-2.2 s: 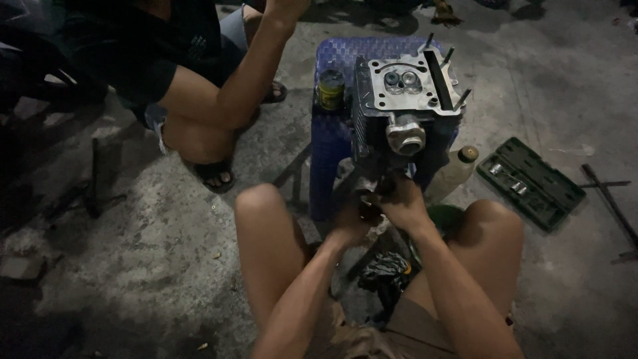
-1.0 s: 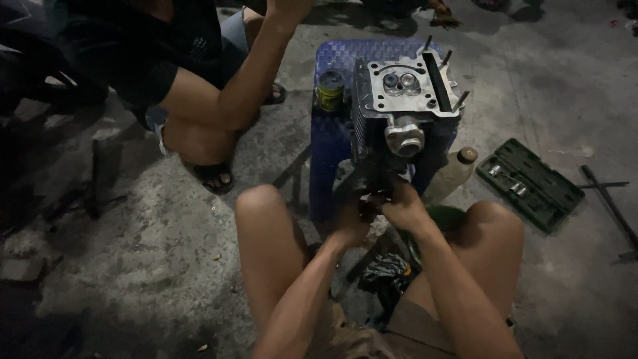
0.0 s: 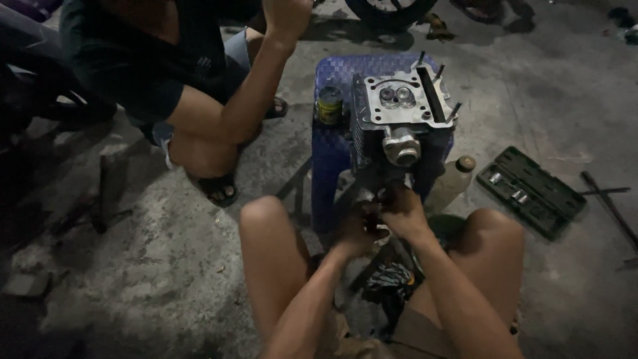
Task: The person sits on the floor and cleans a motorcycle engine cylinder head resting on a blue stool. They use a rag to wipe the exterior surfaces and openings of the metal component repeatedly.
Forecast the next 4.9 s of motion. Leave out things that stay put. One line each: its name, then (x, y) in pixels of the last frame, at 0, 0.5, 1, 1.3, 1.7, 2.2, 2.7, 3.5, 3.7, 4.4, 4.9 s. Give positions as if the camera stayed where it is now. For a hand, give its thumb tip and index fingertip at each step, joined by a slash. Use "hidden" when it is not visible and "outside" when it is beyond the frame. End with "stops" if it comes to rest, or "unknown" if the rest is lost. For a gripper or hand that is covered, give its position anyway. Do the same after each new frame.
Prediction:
right hand: (380, 208)/(383, 205) (381, 207)/(379, 197) (365, 205)/(377, 199) (368, 206)/(371, 200) (373, 205)/(375, 200) (372, 206)/(375, 201) (368, 204)/(380, 200) (378, 203)/(381, 196) (374, 201)/(378, 196) (384, 210)/(388, 212) (378, 206)/(380, 206)

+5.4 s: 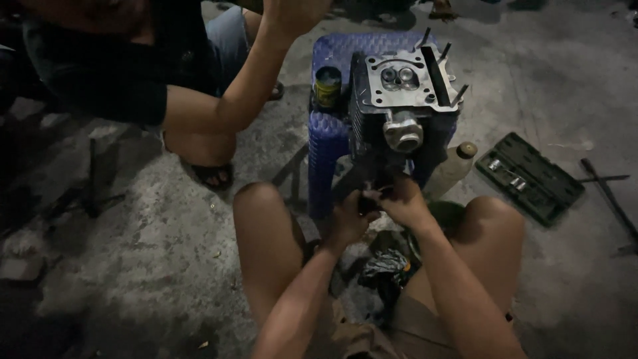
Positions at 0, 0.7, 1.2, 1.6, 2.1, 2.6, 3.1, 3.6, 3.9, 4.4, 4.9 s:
right hand: (378, 193)/(378, 188) (384, 193)/(382, 180) (372, 196)/(373, 190) (368, 189)/(371, 182) (364, 194)/(371, 188) (361, 198)/(373, 192) (363, 202)/(375, 186) (369, 202)/(373, 194) (365, 202)/(370, 198) (380, 180)/(378, 180) (374, 174)/(377, 178)

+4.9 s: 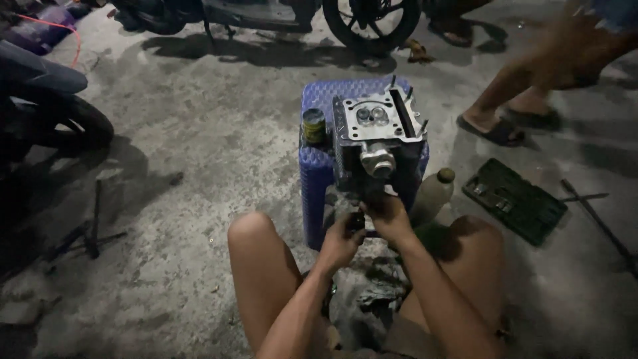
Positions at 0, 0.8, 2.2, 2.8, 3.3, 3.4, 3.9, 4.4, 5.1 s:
short black rubber hose: (357, 219) (354, 227) (352, 227) (352, 229) (353, 230) (356, 227) (353, 232) (347, 228) (354, 229)
right hand: (358, 204)/(362, 207) (351, 207)/(360, 210) (357, 218)/(361, 210) (346, 216)/(357, 207) (354, 220)/(358, 212) (359, 223)/(358, 211) (345, 221)/(354, 216) (350, 220)/(355, 210) (352, 222)/(354, 214)

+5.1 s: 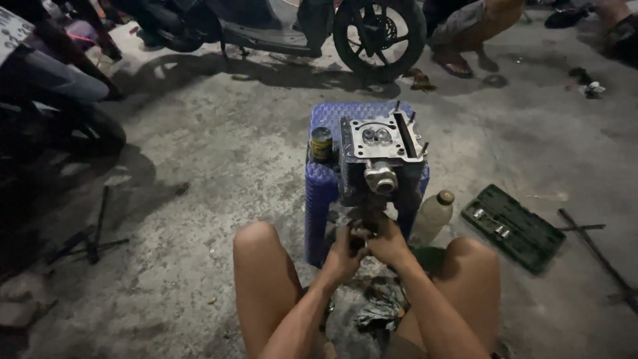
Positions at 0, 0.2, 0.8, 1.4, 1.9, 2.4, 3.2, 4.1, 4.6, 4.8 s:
short black rubber hose: (357, 240) (355, 240) (358, 241) (352, 238) (352, 243) (354, 238) (349, 246) (347, 244) (345, 240) (369, 236)
left hand: (367, 249)/(354, 223) (365, 250)/(354, 228) (371, 251)/(360, 228) (361, 245)/(355, 231) (366, 252)/(361, 241) (363, 247)/(361, 246) (341, 210)/(350, 216) (344, 222)/(353, 217) (339, 220)/(354, 226) (369, 225)/(369, 230)
right hand: (356, 233)/(357, 225) (356, 231)/(364, 225) (367, 232)/(367, 226) (359, 233)/(358, 223) (356, 231)/(362, 224) (366, 221)/(363, 217) (363, 233)/(343, 235) (362, 231)/(345, 241) (365, 239)/(349, 262) (364, 226)/(345, 244)

